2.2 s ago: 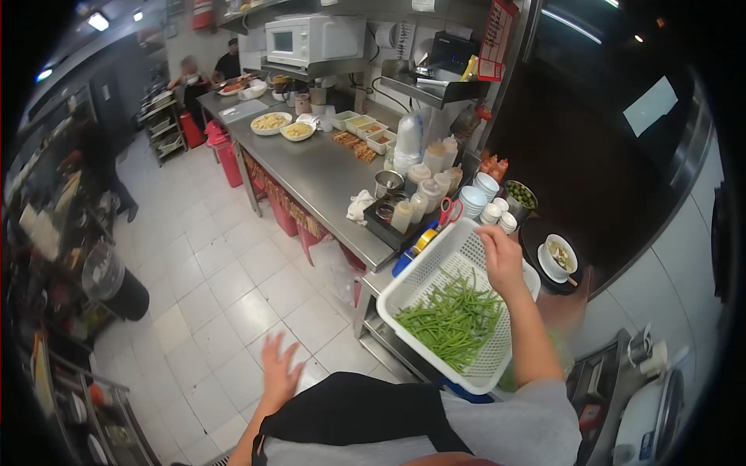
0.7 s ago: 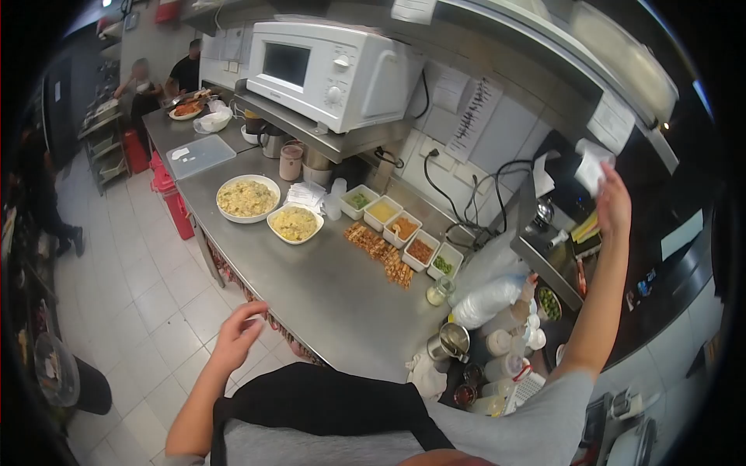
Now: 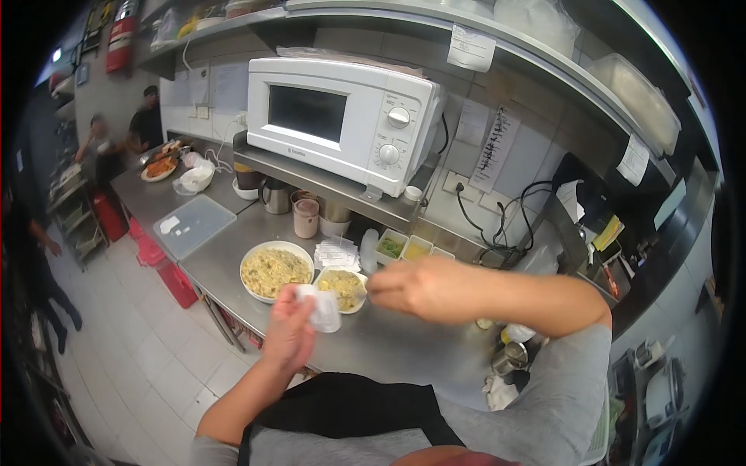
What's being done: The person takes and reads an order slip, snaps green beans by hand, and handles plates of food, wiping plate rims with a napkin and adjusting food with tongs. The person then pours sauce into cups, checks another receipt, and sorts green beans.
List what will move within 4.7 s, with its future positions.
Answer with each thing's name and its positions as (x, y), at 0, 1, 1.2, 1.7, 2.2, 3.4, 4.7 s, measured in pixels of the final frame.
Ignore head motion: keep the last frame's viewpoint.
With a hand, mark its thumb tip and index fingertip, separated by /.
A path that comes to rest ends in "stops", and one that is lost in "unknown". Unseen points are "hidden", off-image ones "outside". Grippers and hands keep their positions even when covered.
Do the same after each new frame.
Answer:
white paper order slip: (319, 309) (156, 286) (157, 291) (158, 296) (157, 342) hidden hidden
white paper order slip: hidden (381, 36) (371, 4) (387, 28) hidden hidden hidden
left hand: (308, 300)/(306, 287) (146, 284)/(151, 276) (149, 285)/(154, 279) (150, 294)/(154, 287) (160, 344)/(155, 329) unknown
right hand: (410, 303)/(384, 300) (389, 29)/(389, 24) (381, 14)/(380, 9) (394, 32)/(399, 24) (181, 179)/(180, 141) unknown

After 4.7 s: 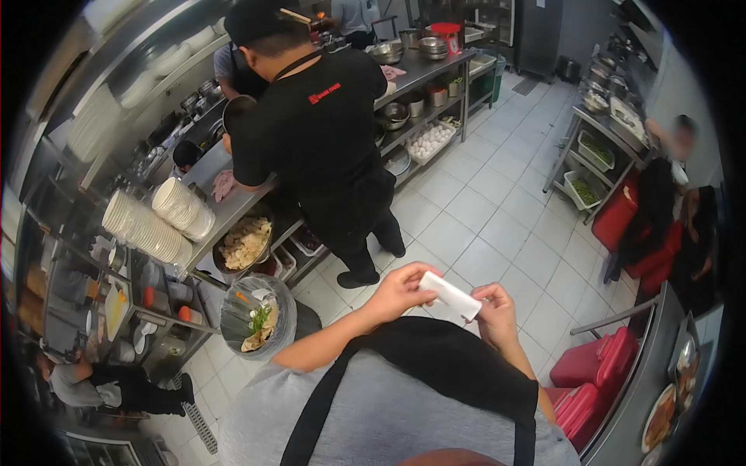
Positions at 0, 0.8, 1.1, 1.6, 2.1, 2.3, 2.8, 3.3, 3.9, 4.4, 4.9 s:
white paper order slip: (450, 296) (472, 85) (419, 18) (353, 1) outside outside hidden hidden hidden hidden hidden
left hand: (436, 297)/(440, 274) (462, 88)/(460, 85) (429, 60)/(418, 54) (438, 76)/(428, 77) (477, 84)/(474, 87) (490, 81)/(487, 83) (515, 101)/(513, 100) (613, 146)/(606, 149) (657, 375)/(663, 373) outside unknown
right hand: (472, 302)/(478, 296) (486, 81)/(479, 77) (431, 21)/(424, 17) (357, 3)/outside (366, 4)/outside outside (442, 2)/outside (481, 193)/(474, 202) (472, 360)/(471, 372) outside outside

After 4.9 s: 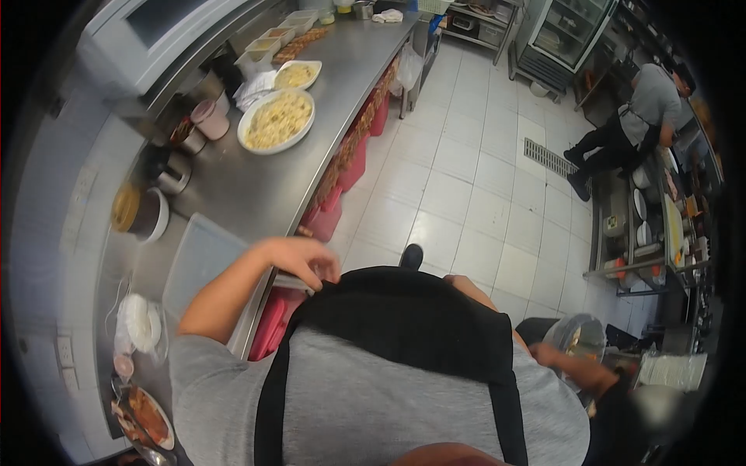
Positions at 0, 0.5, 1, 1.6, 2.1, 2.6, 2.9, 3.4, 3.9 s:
white plastic basket of green beans: (434, 5) (434, 5) (434, 5) (434, 5) (434, 5) outside outside outside outside
left hand: (319, 290)/(336, 280) (404, 50)/(405, 48) outside outside outside outside outside outside outside
right hand: (440, 290)/(441, 285) (504, 110)/(501, 117) (490, 36)/(491, 41) (508, 4)/(506, 3) outside outside outside outside outside

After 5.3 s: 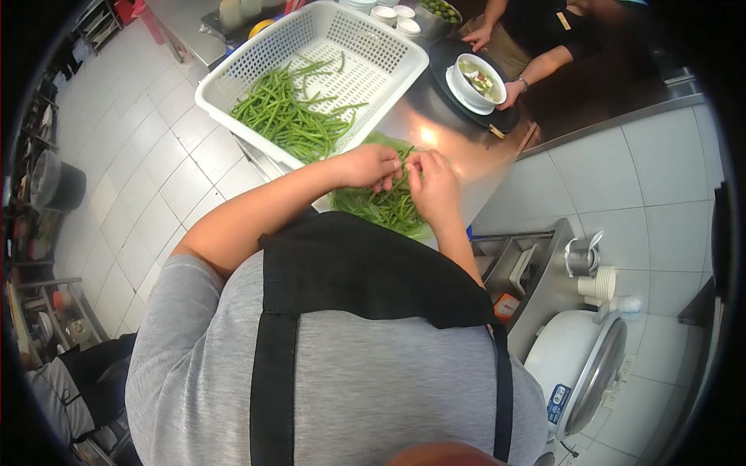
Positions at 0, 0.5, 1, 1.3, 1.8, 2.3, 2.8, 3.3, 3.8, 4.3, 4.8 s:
single green bean: (403, 163) (370, 124) hidden hidden hidden hidden hidden hidden hidden hidden hidden
single green bean: hidden hidden hidden (432, 124) (381, 202) hidden hidden hidden hidden hidden hidden
single green bean: hidden hidden hidden hidden hidden hidden (421, 140) (414, 164) (409, 155) (396, 143) (395, 193)
left hand: (400, 165)/(394, 175) (375, 126)/(381, 129) (368, 162)/(371, 158) (370, 138)/(375, 131) (360, 198)/(356, 191) (309, 120)/(314, 107) (408, 149)/(423, 130) (395, 161)/(397, 158) (405, 166)/(396, 158) (389, 151)/(387, 146) (384, 203)/(383, 195)
right hand: (414, 166)/(415, 163) (412, 169)/(415, 164) (399, 171)/(397, 174) (431, 130)/(426, 134) (394, 205)/(396, 204) (408, 160)/(405, 154) (438, 145)/(440, 140) (417, 181)/(420, 173) (426, 153)/(415, 156) (402, 181)/(394, 175) (469, 164)/(466, 164)

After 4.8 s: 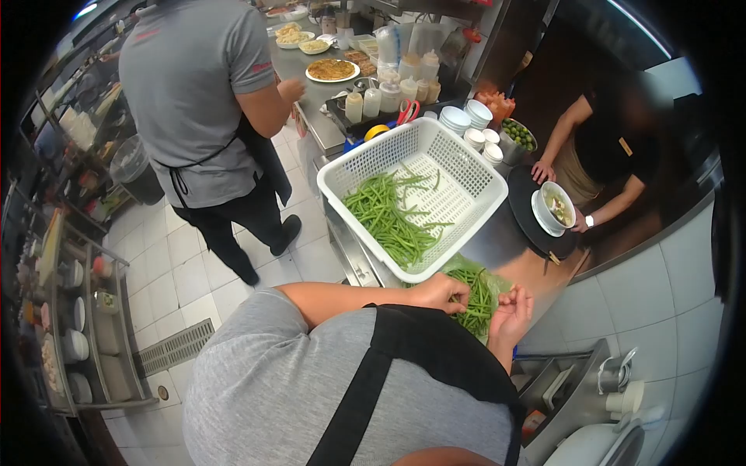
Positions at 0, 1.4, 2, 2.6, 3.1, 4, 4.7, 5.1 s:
white plate of fried noodles: (332, 71) (332, 71) (332, 71) (329, 66) (319, 63) (312, 48) (304, 54) (303, 50)
left hand: (459, 311)/(460, 305) (169, 199)/(173, 194) (191, 128)/(194, 129) (237, 66)/(239, 65) (297, 36)/(301, 43) (291, 15)/(300, 20) (282, 17)/(292, 24) (283, 14)/(294, 19)
right hand: (520, 289)/(518, 290) (189, 163)/(193, 161) (274, 56)/(271, 61) (324, 58)/(324, 61) (319, 46)/(321, 52) (308, 33)/(310, 36) (303, 41)/(301, 45) (303, 33)/(303, 36)

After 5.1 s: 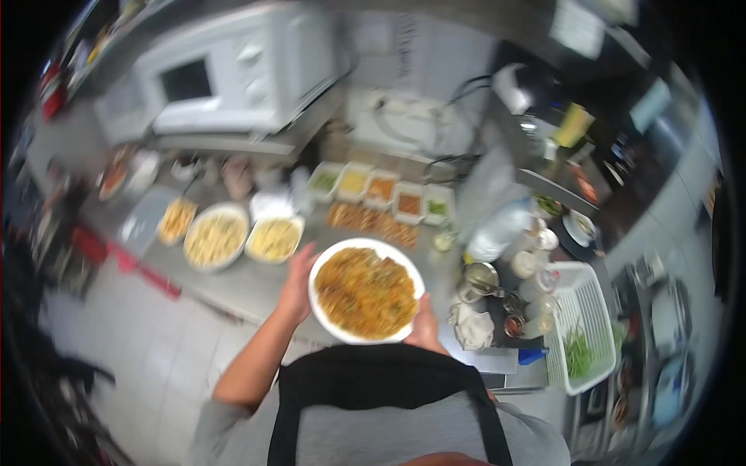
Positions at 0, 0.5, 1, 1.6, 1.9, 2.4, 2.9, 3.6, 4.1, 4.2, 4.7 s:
white plate of fried noodles: (366, 291) (391, 296) (416, 301) (544, 417) outside (606, 457) (643, 391) (619, 299) (607, 287) (614, 290) (656, 368)
large round white bowl of fried rice: (216, 236) (221, 230) (214, 269) (434, 347) (566, 381) (642, 323) (619, 296) (600, 285) stops
left hand: (297, 255)/(315, 246) (234, 245)/(219, 258) (210, 301)/(212, 292) (433, 419)/(423, 385) (569, 417)/(572, 387) (645, 335)/(644, 320) (631, 309)/(621, 304) (620, 298)/(612, 300) (659, 328)/(649, 323) (659, 348)/(649, 344) outside
right hand: (427, 293)/(405, 289) (454, 308)/(445, 309) (482, 323)/(469, 310) (573, 449)/(563, 438) outside outside (661, 397)/(657, 393) (642, 304)/(638, 301) (625, 297)/(622, 300) (630, 297)/(626, 295) (692, 331)/(691, 317)

